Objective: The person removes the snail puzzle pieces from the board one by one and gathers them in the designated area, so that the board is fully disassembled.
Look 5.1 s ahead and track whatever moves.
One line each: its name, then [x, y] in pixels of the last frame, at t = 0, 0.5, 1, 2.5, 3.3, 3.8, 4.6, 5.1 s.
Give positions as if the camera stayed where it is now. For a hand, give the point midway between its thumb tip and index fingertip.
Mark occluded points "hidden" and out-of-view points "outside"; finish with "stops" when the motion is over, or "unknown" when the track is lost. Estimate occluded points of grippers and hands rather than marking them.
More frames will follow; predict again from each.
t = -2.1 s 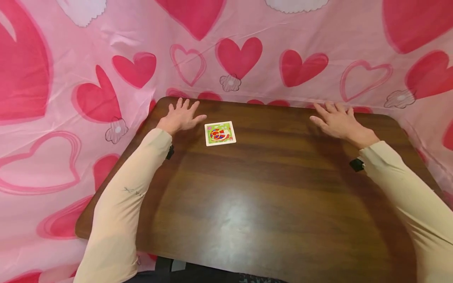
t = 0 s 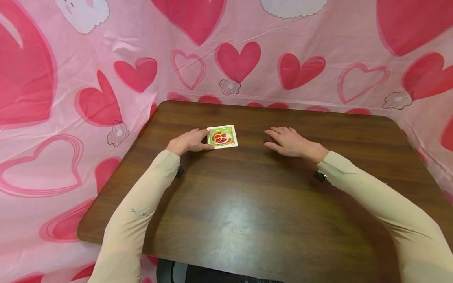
white square snail puzzle board: [222, 137] [228, 140] hidden [257, 149] [266, 150] stops
pink and green corner puzzle piece: [214, 131] [220, 133] hidden [249, 142] [257, 143] [257, 142] [258, 143] hidden
green and white edge puzzle piece: [222, 130] [227, 133] hidden [257, 142] [265, 142] stops
green corner puzzle piece: [229, 130] [235, 133] hidden [265, 142] [273, 143] stops
red and green edge puzzle piece: [215, 138] [221, 140] hidden [249, 149] [258, 149] stops
right hand: [266, 139] [259, 141] [258, 143] [269, 150] [278, 151] stops

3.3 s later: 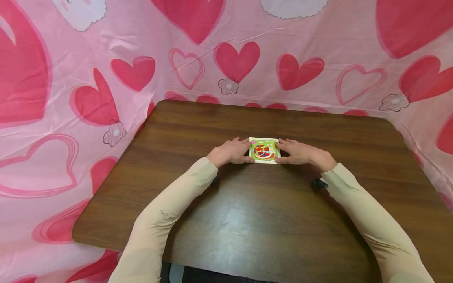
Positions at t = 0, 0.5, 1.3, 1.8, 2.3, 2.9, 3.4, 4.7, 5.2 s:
left hand: [254, 152] [254, 150] [252, 145] [256, 148] [256, 149] [257, 148] [260, 144] [259, 140] [254, 136]

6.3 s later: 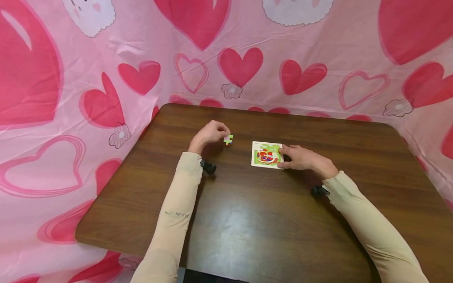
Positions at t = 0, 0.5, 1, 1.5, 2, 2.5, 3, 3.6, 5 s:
left hand: [228, 134] [222, 137] [222, 135] [237, 135] [255, 136] [265, 142] [268, 148] [267, 149] [268, 141]

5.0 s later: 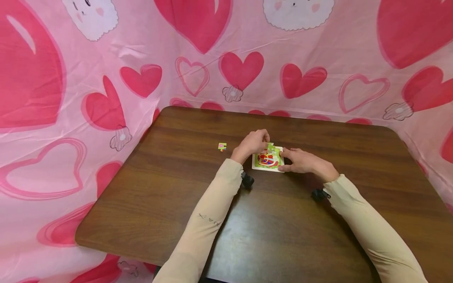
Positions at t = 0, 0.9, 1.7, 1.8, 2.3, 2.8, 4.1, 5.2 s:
green and white edge puzzle piece: [270, 147] [251, 143] [238, 146] [237, 146] stops
left hand: [268, 144] [249, 139] [236, 142] [235, 143] [232, 143] [239, 140] [274, 148] [277, 153]

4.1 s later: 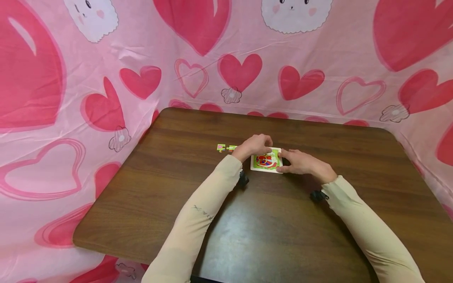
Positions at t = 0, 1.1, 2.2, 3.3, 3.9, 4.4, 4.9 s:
green corner puzzle piece: [275, 153] [276, 152] [277, 152] [272, 150] [252, 149] [244, 148] [244, 149]
left hand: [272, 149] [275, 154] [275, 150] [274, 147] [254, 145] [246, 144] [246, 145]

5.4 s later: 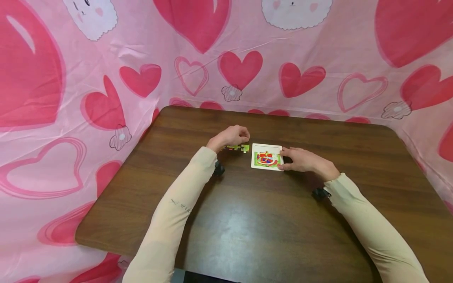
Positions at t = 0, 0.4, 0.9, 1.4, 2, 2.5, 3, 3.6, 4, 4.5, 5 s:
red and green edge puzzle piece: [260, 156] [260, 156] [260, 156] [260, 156] [260, 156] [260, 156] [261, 156] [260, 154] [261, 154] [259, 149] [249, 147]
left hand: [249, 140] [255, 146] [258, 156] [257, 156] [259, 155] [262, 155] [263, 155] [261, 155] [260, 157] [260, 152] [248, 151]

